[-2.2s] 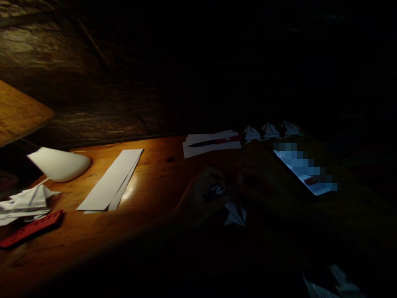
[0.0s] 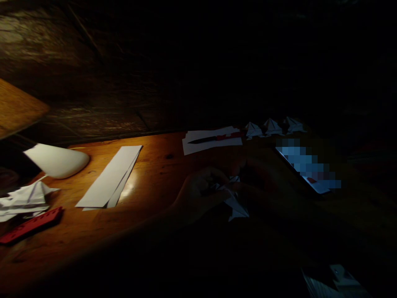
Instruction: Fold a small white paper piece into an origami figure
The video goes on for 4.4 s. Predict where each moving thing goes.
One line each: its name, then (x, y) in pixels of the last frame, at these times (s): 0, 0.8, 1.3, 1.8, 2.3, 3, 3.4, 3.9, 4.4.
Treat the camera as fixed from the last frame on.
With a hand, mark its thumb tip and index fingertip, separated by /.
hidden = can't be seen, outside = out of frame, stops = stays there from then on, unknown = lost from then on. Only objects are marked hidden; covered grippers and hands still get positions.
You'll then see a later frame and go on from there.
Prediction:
white folded paper figure: (234, 199) (236, 195) (234, 191) (227, 180) (227, 182) (225, 182) (228, 175) (229, 172) (233, 172)
left hand: (233, 195)/(227, 185) (232, 195)/(225, 186) (229, 197)/(223, 188) (230, 188)/(224, 187) (225, 184)/(216, 182) (227, 189)/(221, 173) (224, 185)/(218, 172) (223, 184)/(218, 172) (225, 187)/(219, 175)
right hand: (232, 186)/(234, 178) (232, 185)/(236, 185) (231, 189)/(239, 192) (230, 188)/(232, 185) (231, 185)/(234, 171) (231, 189)/(225, 176) (232, 190)/(231, 187) (230, 198)/(229, 193) (231, 196)/(236, 203)

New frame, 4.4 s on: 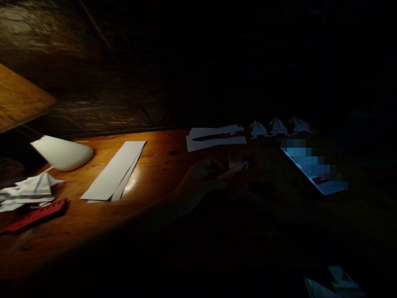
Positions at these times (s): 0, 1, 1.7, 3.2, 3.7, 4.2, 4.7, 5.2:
right hand: (236, 194)/(241, 200) (239, 187)/(237, 185) (237, 186)/(237, 185) (236, 190)/(238, 190) stops

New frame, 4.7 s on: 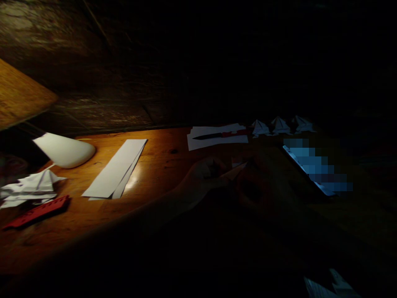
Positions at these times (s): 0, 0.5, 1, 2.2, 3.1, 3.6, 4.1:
left hand: (233, 182)/(224, 172) (234, 181)/(225, 174) (233, 182)/(224, 174) (232, 181)/(225, 174) (230, 174)/(220, 169) (234, 181)/(222, 173) (228, 169)/(221, 170)
right hand: (238, 189)/(238, 187) (238, 187)/(241, 187) (240, 184)/(237, 187) (238, 189)/(235, 186) (236, 176)/(234, 168) (235, 176)/(235, 174) (232, 182)/(237, 186)

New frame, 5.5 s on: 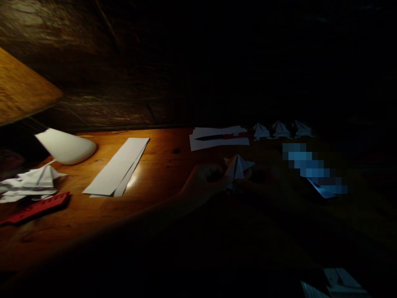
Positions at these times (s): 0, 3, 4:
white folded paper figure: (238, 171) (230, 188) (230, 188)
left hand: (235, 180)/(227, 182) (220, 207)/(230, 206) (218, 208)/(230, 204)
right hand: (234, 179)/(240, 186) (243, 201)/(238, 197) (239, 210)/(234, 195)

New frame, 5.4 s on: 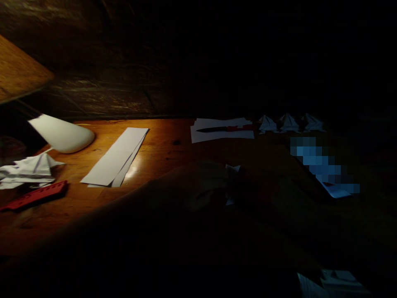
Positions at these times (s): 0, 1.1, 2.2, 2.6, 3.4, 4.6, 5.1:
left hand: (212, 193)/(232, 194) (210, 196)/(227, 194) (212, 199)/(223, 193) (210, 211)/(228, 198) (210, 210)/(225, 200) (218, 210)/(236, 194) (218, 211)/(239, 193)
right hand: (242, 197)/(231, 190) (242, 198)/(232, 193) (243, 197)/(230, 191) (244, 197)/(227, 190) (243, 199)/(230, 196) (246, 188)/(235, 171) (246, 184)/(235, 170)

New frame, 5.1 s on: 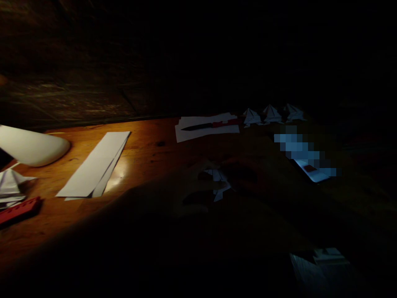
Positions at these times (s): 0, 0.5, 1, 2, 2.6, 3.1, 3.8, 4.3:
left hand: (208, 209)/(228, 188) (208, 207)/(229, 184) (210, 210)/(225, 188) (208, 210)/(219, 194) (204, 210)/(219, 196) (204, 212)/(220, 197) (210, 195)/(222, 187) (222, 199)/(222, 189)
right hand: (234, 179)/(222, 166) (244, 180)/(233, 186) (241, 187)/(237, 191) (238, 186)/(230, 192) (242, 183)/(234, 192) (242, 183)/(234, 193) (235, 192)/(229, 186) (236, 193)/(228, 185)

